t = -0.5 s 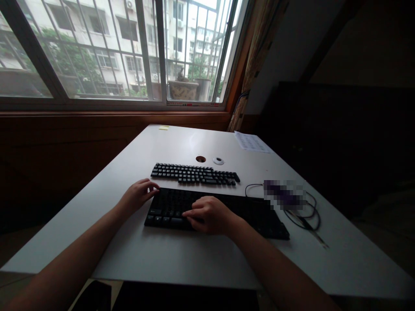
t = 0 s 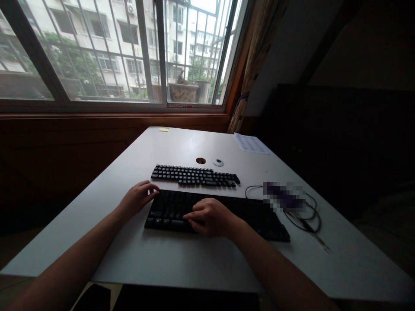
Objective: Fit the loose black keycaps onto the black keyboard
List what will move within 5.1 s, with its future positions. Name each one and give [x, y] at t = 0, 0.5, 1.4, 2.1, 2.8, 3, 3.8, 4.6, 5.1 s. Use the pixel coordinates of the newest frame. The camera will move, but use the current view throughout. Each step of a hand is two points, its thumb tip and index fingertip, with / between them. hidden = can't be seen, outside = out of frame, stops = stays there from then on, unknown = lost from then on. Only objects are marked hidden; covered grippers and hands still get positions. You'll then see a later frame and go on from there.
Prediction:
black keycap: [185, 219] [184, 218] [183, 218] [179, 216] [177, 211] [175, 213] hidden hidden hidden
right hand: [190, 221]/[185, 220] [189, 221]/[184, 220] [189, 220]/[184, 219] [184, 218]/[180, 216] [184, 215]/[177, 211] [190, 196]/[184, 192] [183, 187]/[180, 183] [177, 183]/[177, 181] [175, 187]/[175, 184]

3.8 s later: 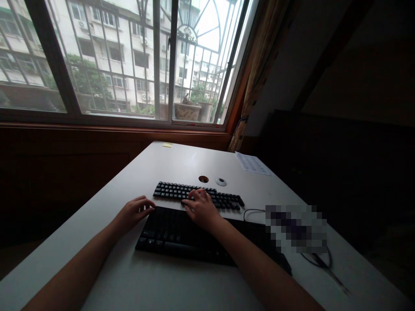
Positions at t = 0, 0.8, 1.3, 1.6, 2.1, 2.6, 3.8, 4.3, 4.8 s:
black keycap: [183, 204] [178, 203] [178, 204] [178, 203] [191, 226] [202, 235] [189, 238] stops
right hand: [186, 208]/[183, 202] [180, 203]/[180, 200] [178, 206]/[178, 203] [179, 207]/[179, 203] [192, 231]/[191, 226] [204, 240]/[201, 235] [190, 243]/[187, 238] [187, 242]/[185, 238] [187, 243]/[184, 238]

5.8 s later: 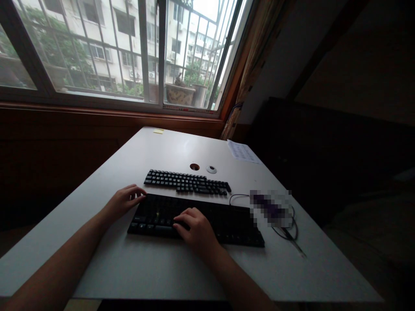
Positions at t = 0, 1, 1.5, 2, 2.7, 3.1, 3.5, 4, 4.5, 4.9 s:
right hand: [175, 226]/[174, 222] [178, 223]/[175, 221] [175, 225]/[174, 223] [176, 226]/[174, 222] [176, 228]/[172, 221] [179, 232]/[173, 219] [179, 232]/[172, 222] [181, 236]/[172, 228] stops

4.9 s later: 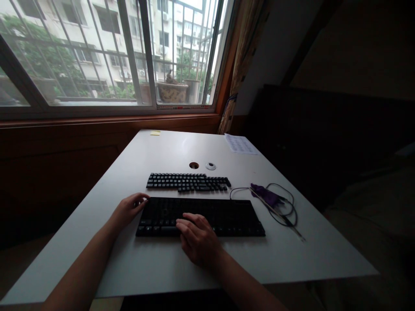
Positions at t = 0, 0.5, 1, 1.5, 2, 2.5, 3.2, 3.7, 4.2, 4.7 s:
black keycap: [180, 189] [180, 189] [180, 189] [180, 189] [177, 192] [177, 193] [177, 193] [177, 194] [187, 220] [185, 221]
right hand: [183, 236]/[174, 227] [186, 235]/[176, 225] [183, 237]/[175, 230] [188, 197]/[181, 190] [183, 195]/[177, 191] [177, 191]/[179, 193] [176, 195]/[177, 192] [176, 195]/[177, 193] [187, 225]/[187, 222] [185, 225]/[184, 221]

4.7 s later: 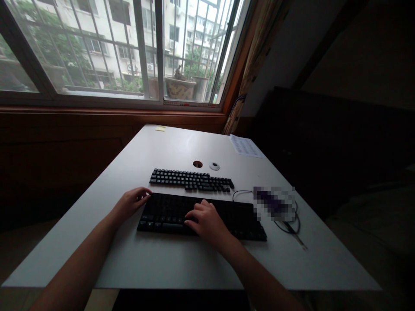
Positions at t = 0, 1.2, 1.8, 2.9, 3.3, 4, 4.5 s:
left hand: [150, 196]/[151, 195] [150, 197]/[151, 195] [149, 197]/[151, 195] [137, 179]/[130, 171] stops
right hand: [186, 223]/[186, 220] [188, 243]/[181, 225] [189, 245]/[182, 224] [192, 241]/[183, 226] [189, 244]/[182, 228] [189, 245]/[182, 228] [188, 248]/[182, 228]

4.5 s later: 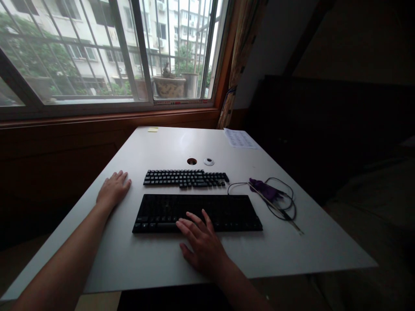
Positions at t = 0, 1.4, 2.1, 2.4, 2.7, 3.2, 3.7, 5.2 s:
black keycap: [181, 185] [181, 185] [178, 188] [178, 188] [178, 188] [188, 210] [188, 217] [185, 215]
left hand: [130, 180]/[126, 173] [129, 186]/[131, 180] stops
right hand: [183, 244]/[176, 226] [184, 196]/[179, 192] [179, 189]/[179, 187] [178, 189]/[178, 187] [178, 190]/[178, 189] [188, 214]/[187, 211] [187, 219]/[186, 217] [186, 215]/[184, 205]

